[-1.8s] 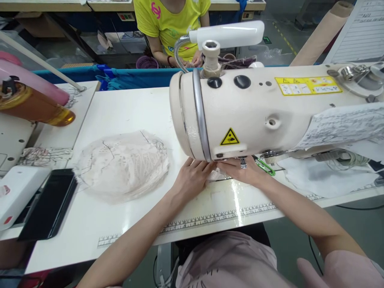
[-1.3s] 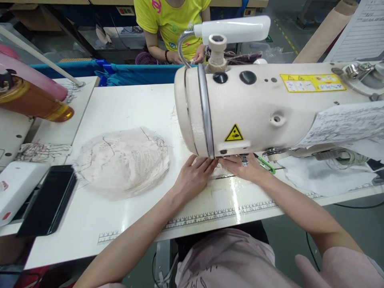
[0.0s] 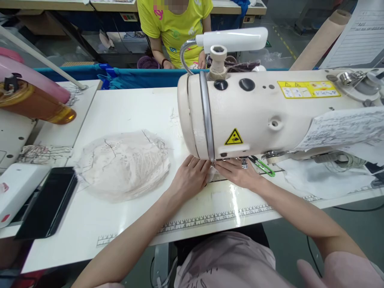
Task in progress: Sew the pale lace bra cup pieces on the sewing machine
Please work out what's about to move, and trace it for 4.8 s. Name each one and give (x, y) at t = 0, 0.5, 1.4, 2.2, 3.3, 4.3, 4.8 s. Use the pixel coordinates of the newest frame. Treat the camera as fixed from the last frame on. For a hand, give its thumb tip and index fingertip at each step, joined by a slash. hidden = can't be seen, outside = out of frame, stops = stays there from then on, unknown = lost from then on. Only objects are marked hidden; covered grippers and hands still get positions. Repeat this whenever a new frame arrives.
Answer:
pale lace bra cup piece: (211, 172) (214, 170) (202, 160) (203, 163) (205, 170) (209, 171) (211, 169)
left hand: (207, 169)/(210, 164) (210, 170)/(213, 163) (208, 168)/(216, 164) (205, 170)/(206, 171) (207, 178)/(216, 165) (210, 176)/(214, 162) (210, 176)/(214, 163)
right hand: (224, 167)/(216, 166) (228, 165)/(218, 162) (227, 164)/(220, 159) (220, 172)/(213, 173) (216, 181)/(211, 183) (222, 173)/(217, 177) (229, 164)/(223, 168)

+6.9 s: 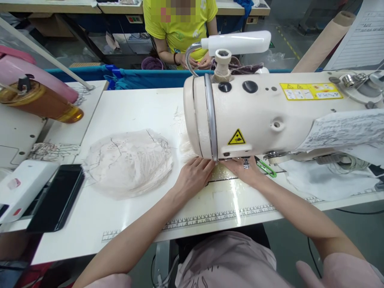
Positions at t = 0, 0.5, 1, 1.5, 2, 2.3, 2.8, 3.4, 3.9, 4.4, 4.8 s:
pale lace bra cup piece: (190, 149) (188, 148) (189, 149) (190, 149) (189, 148) (188, 147) (186, 144) (183, 118) (183, 118) hidden hidden
pale lace bra cup piece: (129, 162) (129, 162) (129, 162) (129, 162) (129, 162) (129, 162) (129, 162) (127, 165) (140, 162) (47, 186) (208, 188)
left hand: (211, 167)/(215, 162) (215, 168)/(217, 162) (216, 167)/(217, 163) (216, 167)/(214, 163) (215, 166)/(211, 168) (215, 166)/(212, 166) (214, 166)/(211, 163) (163, 153)/(163, 144) (137, 158)/(143, 159) (126, 167)/(127, 160) (207, 170)/(208, 164)

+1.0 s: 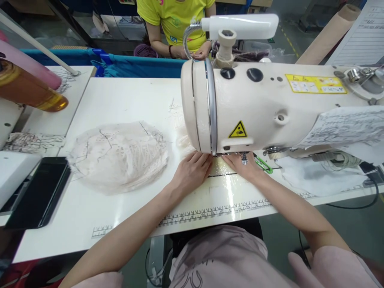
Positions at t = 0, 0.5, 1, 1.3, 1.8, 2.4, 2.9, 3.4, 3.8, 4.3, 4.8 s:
pale lace bra cup piece: (186, 142) (187, 142) (186, 141) (185, 140) (183, 136) (180, 108) (180, 108) hidden hidden hidden hidden
pale lace bra cup piece: (118, 155) (118, 155) (118, 155) (118, 155) (118, 155) (117, 158) (132, 156) (21, 180) (205, 184) (209, 177) (208, 177)
left hand: (212, 163)/(213, 158) (212, 162)/(211, 159) (212, 161)/(208, 163) (211, 161)/(209, 162) (211, 161)/(208, 158) (157, 147)/(158, 137) (128, 151)/(135, 153) (115, 160)/(116, 153) (204, 165)/(205, 159) (218, 168)/(220, 156) (218, 166)/(218, 156)

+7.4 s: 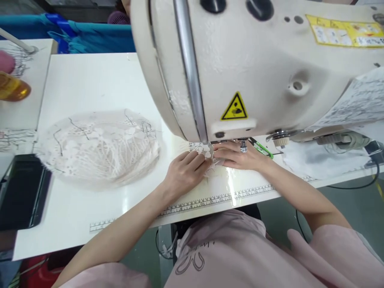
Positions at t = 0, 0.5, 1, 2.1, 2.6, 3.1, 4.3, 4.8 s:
pale lace bra cup piece: (203, 158) (203, 160) (206, 160) (201, 157) (203, 157) (207, 154) (195, 147) (199, 150)
left hand: (205, 161)/(209, 163) (208, 167)/(214, 162) (209, 166)/(213, 160) (204, 162)/(208, 157) (196, 159)/(204, 157) (203, 157)/(210, 146) (203, 156)/(213, 148) (198, 153)/(204, 152)
right hand: (219, 161)/(214, 157) (220, 161)/(214, 160) (218, 160)/(212, 160) (215, 159)/(209, 161) (214, 154)/(207, 156) (220, 148)/(212, 149) unknown

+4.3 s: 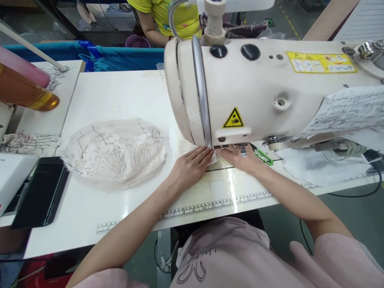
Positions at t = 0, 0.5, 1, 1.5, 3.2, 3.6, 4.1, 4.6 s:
pale lace bra cup piece: (199, 152) (203, 155) (203, 155) (202, 155) (190, 145) (185, 142) stops
left hand: (207, 161)/(216, 154) (202, 158)/(208, 157) (202, 158)/(211, 154) (201, 157)/(208, 155) (208, 159)/(212, 157) (203, 157)/(210, 156) (205, 160)/(216, 152) (203, 158)/(214, 152)

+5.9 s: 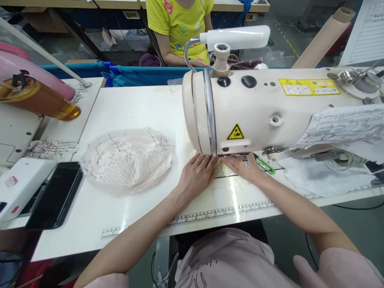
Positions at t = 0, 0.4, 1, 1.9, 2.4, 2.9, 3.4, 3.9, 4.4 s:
pale lace bra cup piece: (127, 160) (127, 160) (127, 160) (127, 160) (127, 160) (148, 167) (213, 189) (213, 190) (212, 178)
left hand: (214, 167)/(217, 158) (214, 166)/(217, 157) (213, 167)/(217, 158) (213, 163)/(215, 156) (187, 155)/(188, 142) (177, 172)/(184, 168) (214, 191)/(221, 179) (215, 179)/(222, 164) (215, 167)/(218, 157)
right hand: (231, 161)/(219, 157) (225, 163)/(220, 153) (219, 166)/(218, 158) (222, 162)/(219, 153) (225, 163)/(227, 151) (227, 162)/(223, 153) (230, 162)/(215, 163) unknown

